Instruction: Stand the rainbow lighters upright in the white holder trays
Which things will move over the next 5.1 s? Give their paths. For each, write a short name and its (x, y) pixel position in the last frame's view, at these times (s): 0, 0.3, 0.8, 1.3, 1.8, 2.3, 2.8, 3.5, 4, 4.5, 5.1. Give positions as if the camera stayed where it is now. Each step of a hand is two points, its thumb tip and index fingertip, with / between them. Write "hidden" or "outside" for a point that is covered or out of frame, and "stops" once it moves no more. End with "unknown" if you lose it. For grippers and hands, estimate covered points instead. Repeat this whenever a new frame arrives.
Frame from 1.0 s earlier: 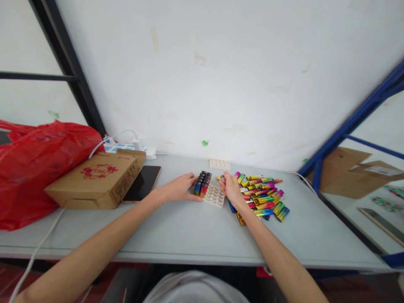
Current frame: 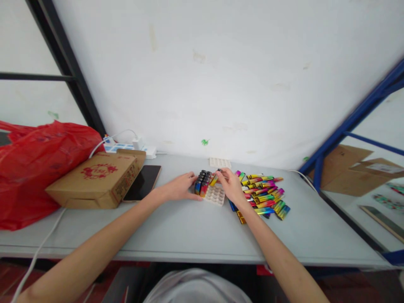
blue-gold rainbow lighter: (232, 205) (232, 205) (232, 205) (231, 200) (232, 187) (231, 168) (232, 177) (228, 175) (218, 179) (214, 183) (212, 183)
right hand: (217, 173)/(216, 173) (213, 176)/(214, 176) (224, 173)/(223, 176) (233, 201)/(234, 201) (235, 190)/(231, 185) (231, 159)/(230, 161) (224, 171)/(228, 183) (222, 173)/(221, 175) (215, 179)/(214, 180) (213, 183)/(210, 180) (234, 175)/(238, 168)

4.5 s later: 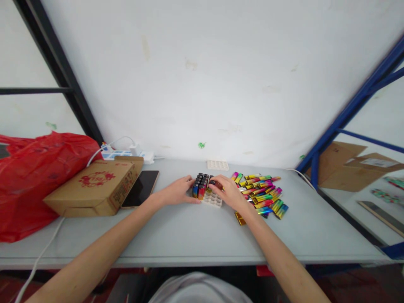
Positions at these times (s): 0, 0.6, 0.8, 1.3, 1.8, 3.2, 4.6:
green-gold rainbow lighter: (239, 178) (237, 178) (237, 177) (236, 171) (230, 171) (209, 189) (209, 189)
right hand: (210, 185)/(207, 182) (231, 177)/(235, 169) (232, 181)/(237, 171) (233, 175)/(233, 165) (227, 168)/(226, 174) (212, 180)/(215, 181) (229, 176)/(227, 177)

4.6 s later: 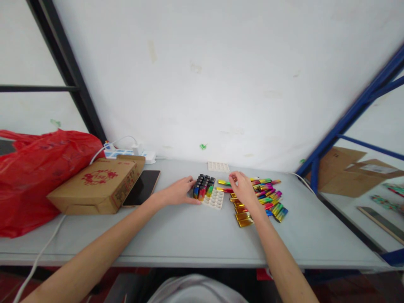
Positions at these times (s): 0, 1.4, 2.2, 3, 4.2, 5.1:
green-gold rainbow lighter: (224, 183) (230, 178) (227, 185) (224, 179) (210, 192) (206, 190)
right hand: (230, 178)/(228, 179) (230, 171)/(229, 175) (218, 180)/(225, 192) (219, 178)/(217, 183) (208, 192)/(213, 192) (244, 180)/(252, 173)

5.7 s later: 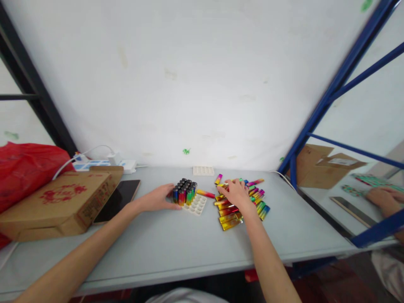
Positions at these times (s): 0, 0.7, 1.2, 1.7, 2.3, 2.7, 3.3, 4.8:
magenta-gold rainbow lighter: hidden (261, 192) (261, 191) (241, 174) (207, 187) (206, 184) (195, 198) (185, 202)
right hand: (219, 187)/(225, 183) (236, 178)/(240, 175) (252, 192)/(258, 183) (237, 173)/(238, 169) (200, 185)/(207, 196) (201, 182)/(201, 192) (188, 197)/(196, 202) (222, 185)/(219, 183)

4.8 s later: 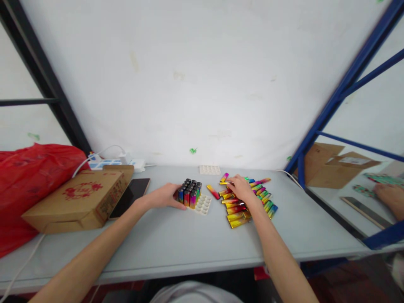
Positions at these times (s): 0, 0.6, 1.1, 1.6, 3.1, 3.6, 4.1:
silver-gold rainbow lighter: (225, 183) (217, 186) (217, 182) hidden (204, 192) stops
right hand: (228, 184)/(225, 182) (215, 177)/(218, 185) (216, 173)/(215, 186) unknown

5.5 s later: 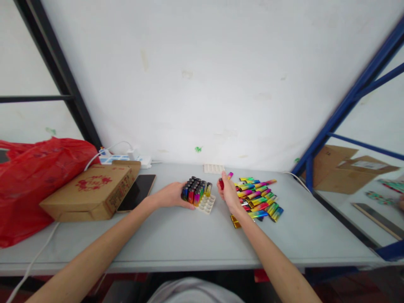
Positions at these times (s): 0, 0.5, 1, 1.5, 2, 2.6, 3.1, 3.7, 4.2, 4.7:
red-gold rainbow lighter: hidden hidden (218, 181) (213, 188) (207, 192) stops
blue-gold rainbow lighter: hidden hidden hidden hidden (249, 186) (249, 186) (245, 183) (234, 174) (218, 203) (218, 203)

